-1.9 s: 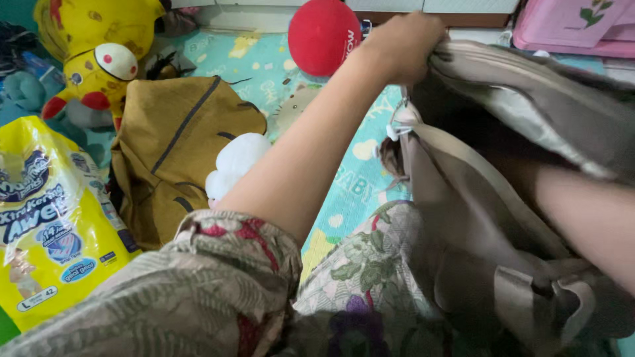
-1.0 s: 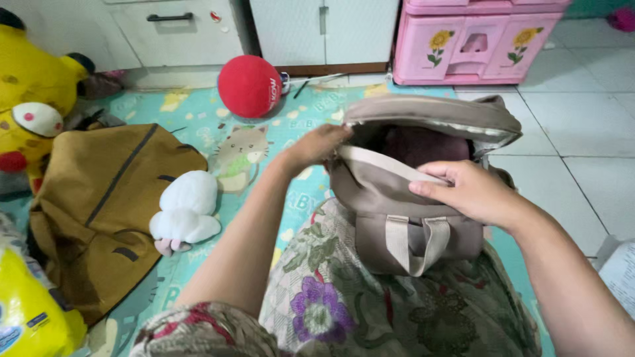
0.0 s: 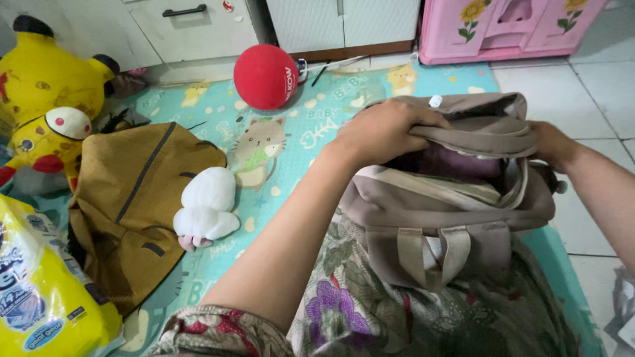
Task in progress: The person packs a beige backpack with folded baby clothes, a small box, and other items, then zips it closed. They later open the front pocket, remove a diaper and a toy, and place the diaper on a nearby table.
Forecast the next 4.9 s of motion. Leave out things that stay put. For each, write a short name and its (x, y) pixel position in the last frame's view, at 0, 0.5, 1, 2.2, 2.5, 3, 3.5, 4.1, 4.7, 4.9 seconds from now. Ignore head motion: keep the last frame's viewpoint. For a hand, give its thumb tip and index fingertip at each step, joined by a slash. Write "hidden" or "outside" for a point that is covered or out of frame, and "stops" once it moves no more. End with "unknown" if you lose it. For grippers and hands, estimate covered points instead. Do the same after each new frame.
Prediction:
beige backpack: (446, 188) (451, 186) (451, 199) (440, 192) (430, 187) (446, 187) (446, 178) (452, 174) (444, 184) (440, 181)
left hand: (423, 146)/(450, 126) (470, 133)/(461, 122) (501, 83)/(471, 139) (487, 132)/(471, 122) (422, 31)/(405, 29) (393, 59)/(393, 57) (445, 7)/outside (396, 8)/(380, 6) (421, 0)/(397, 6) outside/(378, 7)
right hand: (508, 139)/(501, 135) (571, 103)/(571, 113) (516, 136)/(518, 146) (475, 194)/(492, 171) (483, 203)/(501, 207) (448, 187)/(441, 173) (442, 196)/(454, 192) (447, 215)/(429, 207) (406, 163)/(397, 157) (396, 152)/(388, 144)

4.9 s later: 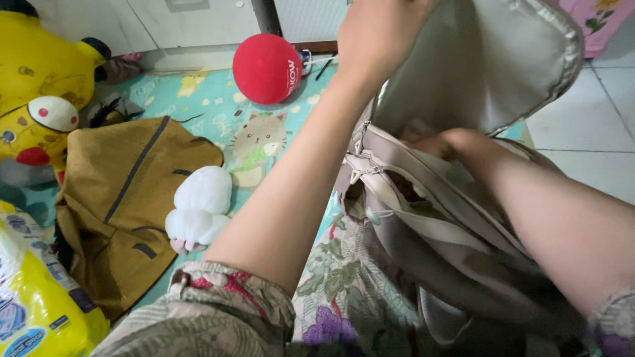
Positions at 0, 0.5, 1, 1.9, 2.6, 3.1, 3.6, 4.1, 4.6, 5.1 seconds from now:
beige backpack: (456, 193) (449, 186) (472, 219) (473, 251) (480, 247) (479, 258) (466, 259) (485, 255) (487, 258) (461, 229)
left hand: outside (452, 39)/(450, 27) (466, 101)/(454, 88) (368, 131)/(382, 126) (356, 163)/(347, 165) (351, 131)/(379, 134) (361, 144)/(365, 133) (460, 150)/(464, 130) (543, 202)/(515, 181) (488, 186)/(477, 170)
right hand: (409, 155)/(401, 146) (391, 141)/(386, 131) (457, 168)/(468, 143) (506, 189)/(479, 199) (372, 214)/(365, 189) (399, 164)/(399, 163) (522, 159)/(504, 134) (574, 153)/(571, 140) (615, 188)/(608, 172) (521, 136)/(525, 135)

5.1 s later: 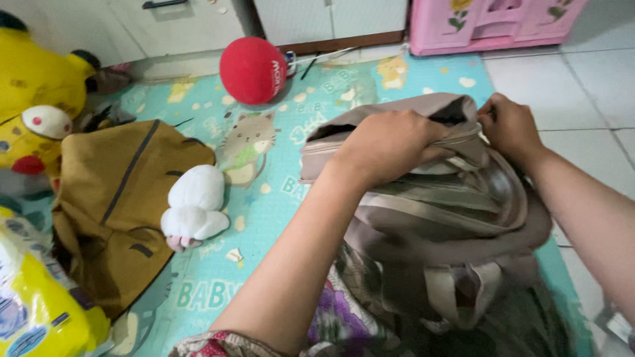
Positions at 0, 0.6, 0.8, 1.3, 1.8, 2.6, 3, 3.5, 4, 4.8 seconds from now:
beige backpack: (432, 203) (418, 192) (418, 192) (419, 191) (426, 214) (439, 234) (419, 196) (414, 205) (399, 196) (392, 155)
left hand: (445, 156)/(436, 144) (360, 51)/(376, 41) (305, 147)/(310, 144) (324, 168)/(325, 162) (335, 173)/(330, 182) (356, 177)/(359, 153) (323, 151)/(317, 132) (472, 133)/(450, 98) (418, 154)/(402, 143) (400, 73)/(387, 78)
right hand: (483, 118)/(485, 116) (507, 71)/(504, 66) (426, 127)/(412, 129) (400, 150)/(397, 90) (388, 153)/(384, 136) (379, 154)/(379, 159) (564, 117)/(544, 129) (471, 102)/(477, 105) (497, 120)/(494, 120) (482, 142)/(490, 117)

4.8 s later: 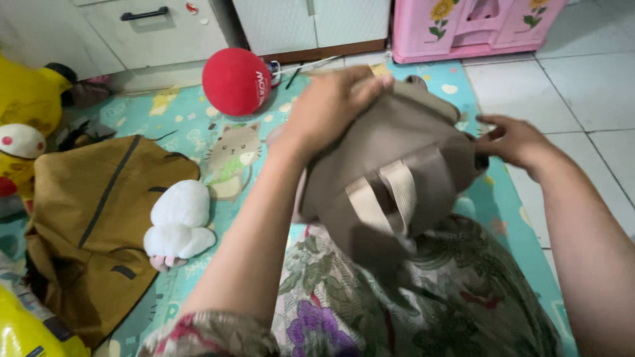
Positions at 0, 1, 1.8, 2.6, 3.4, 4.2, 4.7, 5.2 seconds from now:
beige backpack: (382, 164) (403, 154) (422, 165) (389, 157) (415, 180) (407, 119) (419, 110) (430, 121)
left hand: (387, 83)/(374, 88) (355, 23)/(358, 27) (312, 163)/(306, 167) (336, 172)/(333, 173) (392, 150)/(370, 72) (368, 28)/(384, 34) (404, 14)/(418, 37) (346, 110)/(329, 78)
right hand: (470, 146)/(476, 122) (445, 142)/(454, 97) (528, 174)/(495, 135) (410, 142)/(391, 132) (457, 182)/(481, 192) (426, 85)/(428, 57) (456, 8)/outside (483, 126)/(510, 81)

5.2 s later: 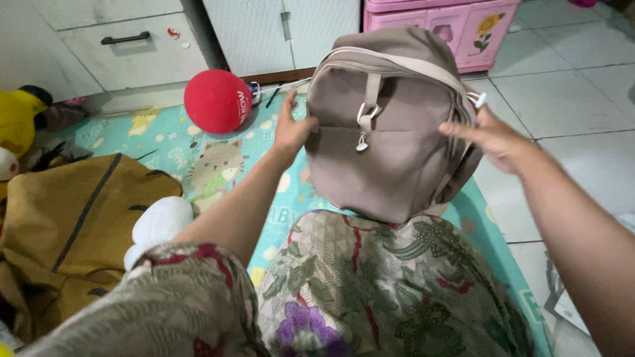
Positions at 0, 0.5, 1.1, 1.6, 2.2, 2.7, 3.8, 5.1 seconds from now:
beige backpack: (392, 124) (388, 106) (342, 117) (338, 121) (346, 128) (343, 131) (337, 121) (332, 131)
orange toy glasses: hidden hidden hidden hidden hidden (343, 203) (416, 167) (474, 288)
bunch of crumpled white tissues: hidden hidden hidden hidden hidden hidden (333, 162) (391, 237)
left hand: (318, 119)/(301, 91) (318, 92)/(309, 94) (281, 122)/(271, 118) (268, 120)/(253, 118) (318, 191)/(317, 190) (317, 206)/(318, 200) (293, 168)/(290, 159) (365, 195)/(373, 213)
right hand: (440, 128)/(461, 88) (440, 79)/(440, 84) (398, 110)/(419, 95) (381, 185)/(385, 177) (376, 183)/(359, 180) (367, 195)/(355, 193) (453, 168)/(439, 151) (408, 202)/(402, 190)

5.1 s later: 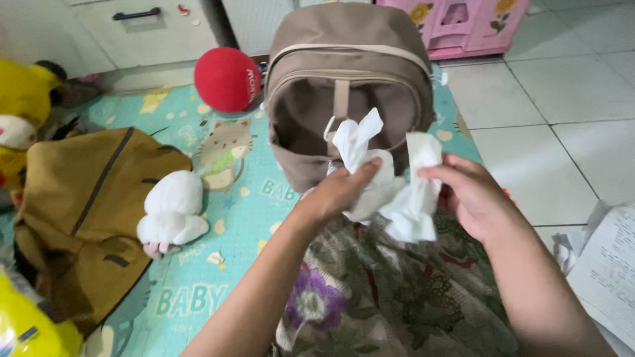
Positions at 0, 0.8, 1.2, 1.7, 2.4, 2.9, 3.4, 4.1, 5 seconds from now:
bunch of crumpled white tissues: (402, 198) (370, 266) stops
single white tissue sheet: (355, 144) (349, 167) (382, 177) (374, 176) (338, 185) (354, 192) (328, 179) (311, 220) (315, 230)
left hand: (378, 162)/(384, 182) (339, 155)/(358, 181) (353, 149)/(368, 165) (344, 156)/(359, 161) (305, 145)/(315, 153) (321, 189)/(319, 202) (309, 158)/(301, 155) (288, 207)/(274, 186) (297, 211)/(290, 190)
right hand: (419, 169)/(413, 160) (389, 162)/(381, 171) (394, 158)/(397, 164) (413, 146)/(396, 149) (356, 193)/(350, 190) (375, 174)/(370, 176) (374, 169)/(384, 168) (361, 201)/(371, 183) (374, 198)/(373, 196)

